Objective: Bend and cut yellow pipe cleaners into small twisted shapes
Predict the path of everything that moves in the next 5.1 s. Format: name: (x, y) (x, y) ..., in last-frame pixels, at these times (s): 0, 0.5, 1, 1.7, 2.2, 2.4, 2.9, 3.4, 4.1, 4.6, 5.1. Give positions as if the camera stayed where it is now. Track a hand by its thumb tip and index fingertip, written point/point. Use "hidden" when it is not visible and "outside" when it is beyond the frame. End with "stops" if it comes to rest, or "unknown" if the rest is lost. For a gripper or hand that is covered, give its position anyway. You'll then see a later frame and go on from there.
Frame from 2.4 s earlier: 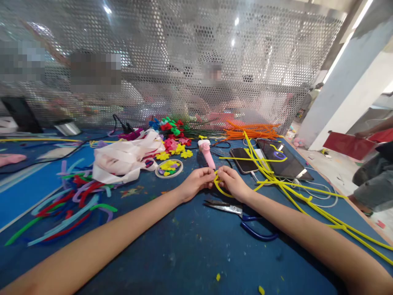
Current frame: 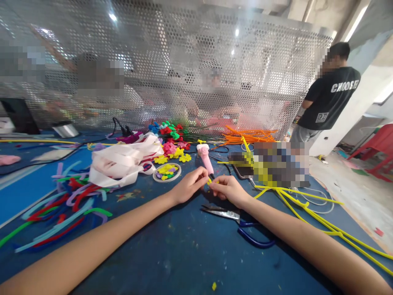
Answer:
yellow pipe cleaner: (210, 183) (214, 190) (213, 178) (216, 193) (216, 188) (217, 188) (216, 188) (214, 187) (211, 185) (215, 186) (214, 180)
left hand: (210, 179)/(208, 182) (208, 186)/(201, 192) (212, 178)/(212, 182) (210, 182)/(211, 182) (212, 179)/(211, 183) (212, 180)/(211, 182) (210, 180)/(211, 182) (209, 182)/(207, 184) (211, 185)/(209, 184) (213, 183)/(213, 187) (210, 179)/(210, 182)
right hand: (209, 184)/(212, 191) (211, 194)/(215, 197) (211, 182)/(212, 185) (210, 181)/(212, 186) (213, 178)/(216, 182) (213, 177)/(216, 181) (213, 179)/(216, 180) (212, 180)/(214, 182) (211, 183)/(211, 186) (213, 178)/(214, 182) (209, 183)/(212, 183)

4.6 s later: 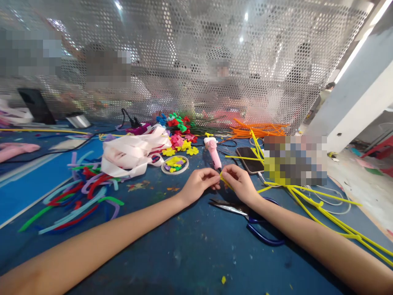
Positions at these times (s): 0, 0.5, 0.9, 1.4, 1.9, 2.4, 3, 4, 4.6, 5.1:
yellow pipe cleaner: (224, 180) (223, 175) (221, 172) (211, 190) (213, 189) (212, 188) (213, 200) (239, 167) (224, 180) (222, 177)
left hand: (222, 178)/(222, 182) (219, 173)/(219, 175) (218, 171)/(219, 172) (196, 155)/(193, 160) (215, 169)/(214, 169) (214, 170)/(213, 171) (220, 174)/(218, 176) (226, 185)/(225, 186) (222, 178)/(220, 180) (221, 181)/(219, 188)
right hand: (223, 173)/(223, 177) (218, 177)/(221, 177) (220, 175)/(221, 173) (216, 205)/(205, 202) (215, 182)/(219, 198) (216, 180)/(218, 197) (228, 166)/(224, 168) (262, 143)/(260, 145) (229, 181)/(223, 180) (222, 183)/(224, 186)

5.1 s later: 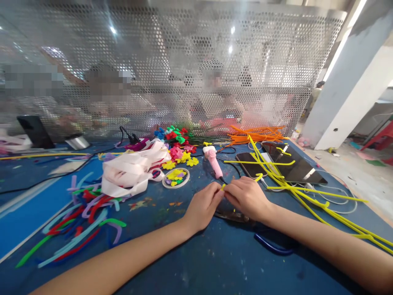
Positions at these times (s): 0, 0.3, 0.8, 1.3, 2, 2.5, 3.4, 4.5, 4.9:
yellow pipe cleaner: (224, 187) (222, 188) (222, 187) (222, 187) (227, 194) (225, 186) (227, 208) (222, 208) (222, 201)
left hand: (223, 191)/(222, 199) (223, 189)/(222, 200) (223, 188)/(221, 199) (224, 188)/(223, 198) (228, 196)/(222, 206) (224, 188)/(224, 188) (225, 190)/(222, 188) (227, 190)/(226, 194) (226, 191)/(227, 190)
right hand: (225, 193)/(227, 196) (225, 194)/(220, 200) (223, 193)/(225, 191) (223, 192)/(223, 192) (229, 199)/(233, 207) (225, 191)/(231, 201) (226, 192)/(227, 196) (229, 191)/(234, 198) (231, 194)/(236, 203)

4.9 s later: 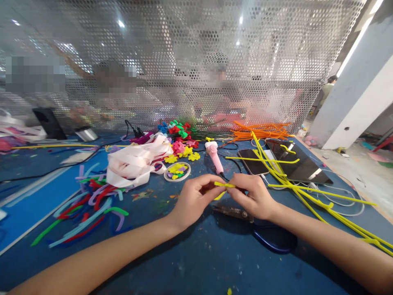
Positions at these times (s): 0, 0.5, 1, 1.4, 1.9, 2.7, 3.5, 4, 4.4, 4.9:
yellow pipe cleaner: (219, 196) (172, 233) (164, 237) (173, 243) (195, 206) (199, 237) (198, 249) (207, 238) (210, 241) (213, 240)
blue-handled scissors: (252, 219) (252, 219) (252, 219) (252, 219) (257, 216) (240, 208) (252, 211) (263, 208) (264, 213) (264, 213)
small twisted yellow shape: hidden hidden hidden hidden hidden (224, 183) (205, 169) (205, 169) hidden hidden
left hand: (224, 186)/(225, 185) (221, 188)/(220, 192) (228, 198)/(220, 207) (220, 193)/(222, 191) (219, 181)/(218, 181) (219, 193)/(220, 193) (220, 207)/(227, 206) (221, 196)/(228, 197) (224, 203)/(228, 200) (225, 205)/(230, 199)
right hand: (229, 190)/(233, 199) (223, 190)/(228, 189) (228, 208)/(236, 210) (228, 185)/(233, 197) (280, 233)/(273, 225) (239, 204)/(256, 229) (248, 207)/(269, 233) (268, 207)/(269, 197) (204, 173)/(204, 175) unknown

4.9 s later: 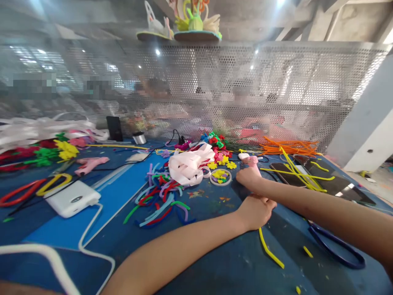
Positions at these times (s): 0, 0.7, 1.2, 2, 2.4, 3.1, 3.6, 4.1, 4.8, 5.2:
yellow pipe cleaner: (263, 242) (265, 243) (243, 198) (244, 201) (245, 204) (247, 222) (247, 224) (246, 226) (267, 219) (261, 214)
short yellow pipe cleaner offcut: (308, 252) (308, 252) (308, 252) outside hidden hidden hidden hidden hidden hidden
left hand: (273, 209)/(274, 205) (271, 207)/(278, 204) (261, 181)/(261, 182) (261, 184)/(263, 182) (267, 187)/(265, 187) (272, 197)/(271, 197) (272, 197)/(272, 199) (271, 197)/(273, 200) (276, 185)/(274, 186) (274, 183)/(271, 184)

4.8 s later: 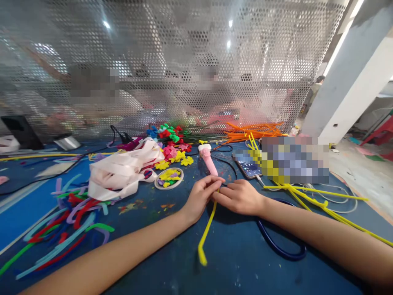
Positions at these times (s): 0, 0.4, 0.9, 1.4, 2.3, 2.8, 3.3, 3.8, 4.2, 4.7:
yellow pipe cleaner: (208, 227) (200, 223) (235, 175) (239, 161) (237, 176) (230, 167) (230, 170) (232, 167) (233, 171) (234, 170)
left hand: (222, 183)/(224, 182) (220, 181)/(221, 182) (221, 181)/(221, 183) (221, 185)/(220, 187) (224, 189)/(218, 191) (222, 184)/(223, 186) (227, 194)/(226, 194) (227, 193)/(223, 194) (228, 196)/(222, 198) (228, 194)/(222, 189)
right hand: (219, 196)/(218, 197) (221, 193)/(219, 195) (222, 181)/(222, 182) (222, 183)/(223, 186) (221, 203)/(219, 200) (222, 188)/(224, 185) (223, 188)/(227, 188) (222, 184)/(224, 185) (224, 192)/(224, 191) (225, 188)/(225, 187)

